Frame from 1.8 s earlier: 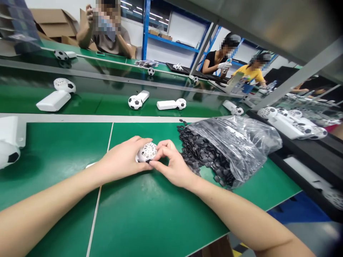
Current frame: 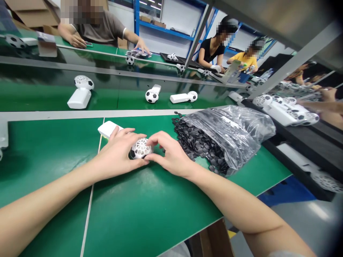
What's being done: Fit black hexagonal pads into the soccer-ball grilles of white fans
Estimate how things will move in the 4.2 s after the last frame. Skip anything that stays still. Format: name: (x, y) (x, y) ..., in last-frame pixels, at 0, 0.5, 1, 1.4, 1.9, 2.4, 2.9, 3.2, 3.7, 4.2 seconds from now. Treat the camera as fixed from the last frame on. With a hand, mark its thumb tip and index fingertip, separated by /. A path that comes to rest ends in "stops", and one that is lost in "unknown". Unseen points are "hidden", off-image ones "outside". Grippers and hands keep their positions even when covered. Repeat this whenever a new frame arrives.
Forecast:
white soccer-ball fan: (129, 143) (132, 143) (139, 141) (141, 140) (141, 139) (142, 139) (143, 141) (148, 145) stops
black hexagonal pad: (145, 157) (143, 160) (138, 159) (135, 158) (135, 158) (135, 158) hidden hidden hidden hidden
black hexagonal pad: hidden hidden hidden (159, 142) (148, 157) (148, 157) (140, 159) (133, 160) (134, 159) hidden
left hand: (149, 160)/(147, 139) (148, 165)/(148, 141) (149, 162)/(153, 141) (142, 162)/(152, 142) (149, 160)/(151, 142) (149, 160)/(151, 146) (144, 162)/(147, 143) (134, 163)/(149, 145) (151, 162)/(150, 145) (146, 157)/(150, 149)
right hand: (146, 157)/(148, 148) (165, 140)/(166, 140) (164, 154)/(164, 157) (162, 143)/(157, 144) (151, 156)/(152, 157) (154, 165)/(160, 160) (161, 162)/(163, 161) (155, 156)/(151, 153) (150, 154)/(147, 158) (145, 157)/(149, 152)

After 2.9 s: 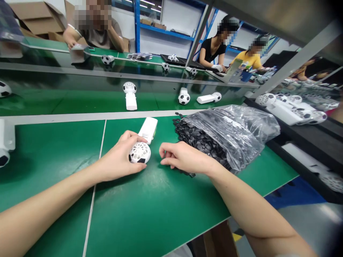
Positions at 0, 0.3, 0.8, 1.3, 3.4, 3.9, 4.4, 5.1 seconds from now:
white soccer-ball fan: (144, 142) (149, 147) (149, 146) (150, 148) (137, 103) stops
white soccer-ball fan: hidden hidden hidden hidden outside (52, 106) (124, 149) (134, 144)
black hexagonal pad: (141, 161) (134, 161) (135, 161) hidden hidden hidden hidden hidden
black hexagonal pad: hidden hidden hidden hidden hidden hidden (164, 142) (157, 144)
left hand: (145, 163)/(147, 144) (135, 164)/(150, 147) (151, 163)/(151, 147) (147, 159)/(151, 150) (6, 101)/outside (76, 121)/(65, 99) (108, 182)/(138, 154) (149, 152)/(139, 129)
right hand: (162, 163)/(163, 162) (155, 157)/(151, 154) (151, 155)/(148, 159) (146, 158)/(150, 153) unknown

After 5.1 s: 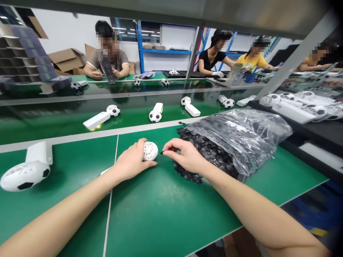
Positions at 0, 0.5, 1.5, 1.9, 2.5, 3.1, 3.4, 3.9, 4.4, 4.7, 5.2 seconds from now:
white soccer-ball fan: (143, 155) (142, 158) (144, 160) (140, 156) (138, 155) (137, 154) (139, 153) (150, 152) stops
black hexagonal pad: (162, 153) (152, 162) (152, 165) (145, 164) (143, 163) (142, 163) (139, 163) hidden hidden hidden hidden
black hexagonal pad: hidden hidden hidden hidden (159, 158) (152, 163) (150, 165) (146, 166) stops
left hand: (156, 162)/(146, 141) (157, 166)/(155, 145) (154, 166)/(152, 144) (140, 161)/(156, 147) (154, 171)/(153, 146) (158, 166)/(155, 150) (152, 169)/(156, 149) (154, 173)/(159, 152) (154, 173)/(159, 153) (155, 173)/(158, 154) (158, 174)/(159, 153)
right hand: (164, 152)/(164, 154) (155, 162)/(157, 163) (165, 148)/(164, 145) (170, 152)/(169, 150) (160, 157)/(159, 157) (152, 165)/(156, 152) (167, 146)/(168, 146) (182, 149)/(178, 152) (163, 160)/(158, 162) (164, 164)/(161, 164) (160, 161)/(160, 162)

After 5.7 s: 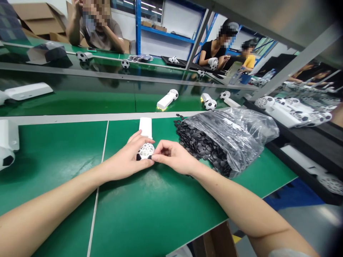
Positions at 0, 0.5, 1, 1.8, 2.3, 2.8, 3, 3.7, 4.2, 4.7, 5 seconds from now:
white soccer-ball fan: (146, 141) (148, 141) (148, 140) (154, 147) (154, 146) (155, 146) (152, 144) (160, 99) stops
white soccer-ball fan: (20, 94) (20, 94) (20, 94) (20, 94) (20, 94) (20, 94) (20, 94) (20, 94) (110, 98) (172, 144) (165, 145)
black hexagonal pad: (150, 157) (151, 159) (138, 154) (133, 155) (136, 156) (137, 156) (135, 156) hidden hidden hidden hidden
left hand: (153, 161)/(155, 146) (152, 162)/(156, 150) (146, 160)/(150, 141) (141, 161)/(153, 143) (149, 160)/(152, 144) (149, 158)/(153, 144) (147, 158)/(152, 145) (121, 96)/(117, 92) (111, 117)/(98, 107) (151, 157)/(147, 140) (153, 154)/(144, 134)
right hand: (152, 158)/(157, 157) (152, 156)/(160, 155) (170, 153)/(168, 150) (160, 148)/(155, 148) (156, 156)/(153, 158) (150, 155)/(153, 157) (149, 155)/(153, 156) (186, 143)/(181, 145) (177, 141)/(177, 142) (173, 141)/(172, 142) (170, 138)/(169, 140)

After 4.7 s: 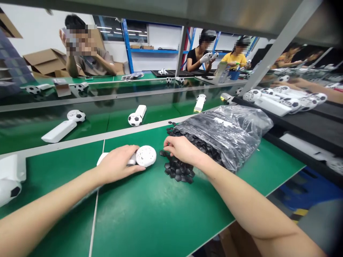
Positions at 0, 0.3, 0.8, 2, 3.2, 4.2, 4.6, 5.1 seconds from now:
white soccer-ball fan: (135, 157) (131, 159) (122, 163) (127, 165) (114, 161) (123, 160) (125, 159) (126, 155)
black hexagonal pad: (162, 153) (163, 152) (146, 166) (145, 168) (131, 167) hidden hidden hidden
black hexagonal pad: hidden hidden hidden hidden hidden hidden (152, 158) (145, 167)
left hand: (145, 168)/(141, 153) (147, 165)/(138, 147) (147, 170)/(144, 145) (141, 169)/(145, 149) (149, 172)/(144, 146) (149, 177)/(146, 153) (136, 177)/(149, 156) (148, 173)/(148, 152)
right hand: (166, 150)/(165, 150) (162, 147)/(161, 149) (148, 168)/(147, 167) (161, 154)/(161, 152) (144, 166)/(141, 171) (173, 146)/(172, 146) (156, 157)/(152, 158) (147, 167)/(147, 168)

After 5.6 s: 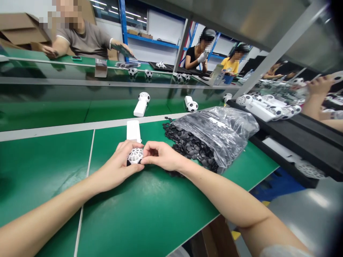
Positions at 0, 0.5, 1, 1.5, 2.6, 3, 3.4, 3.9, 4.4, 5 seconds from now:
white soccer-ball fan: (135, 144) (134, 144) (134, 145) (138, 147) (137, 144) (140, 150) stops
black hexagonal pad: (141, 162) (139, 160) (139, 160) (141, 163) (132, 159) (130, 162) stops
left hand: (142, 164)/(145, 150) (141, 163)/(144, 148) (143, 162)/(144, 148) (140, 164)/(144, 150) (137, 160)/(139, 145) (135, 166)/(143, 149) (134, 164)/(141, 147) (136, 164)/(142, 147) (142, 160)/(142, 149) (140, 161)/(142, 150)
right hand: (138, 163)/(147, 159) (139, 161)/(145, 158) (140, 160)/(145, 155) (157, 134)/(159, 136) (162, 142)/(158, 143) (150, 148)/(145, 148) (155, 149)/(150, 146) (147, 155)/(147, 156) (144, 158)/(144, 159) (141, 158)/(145, 158)

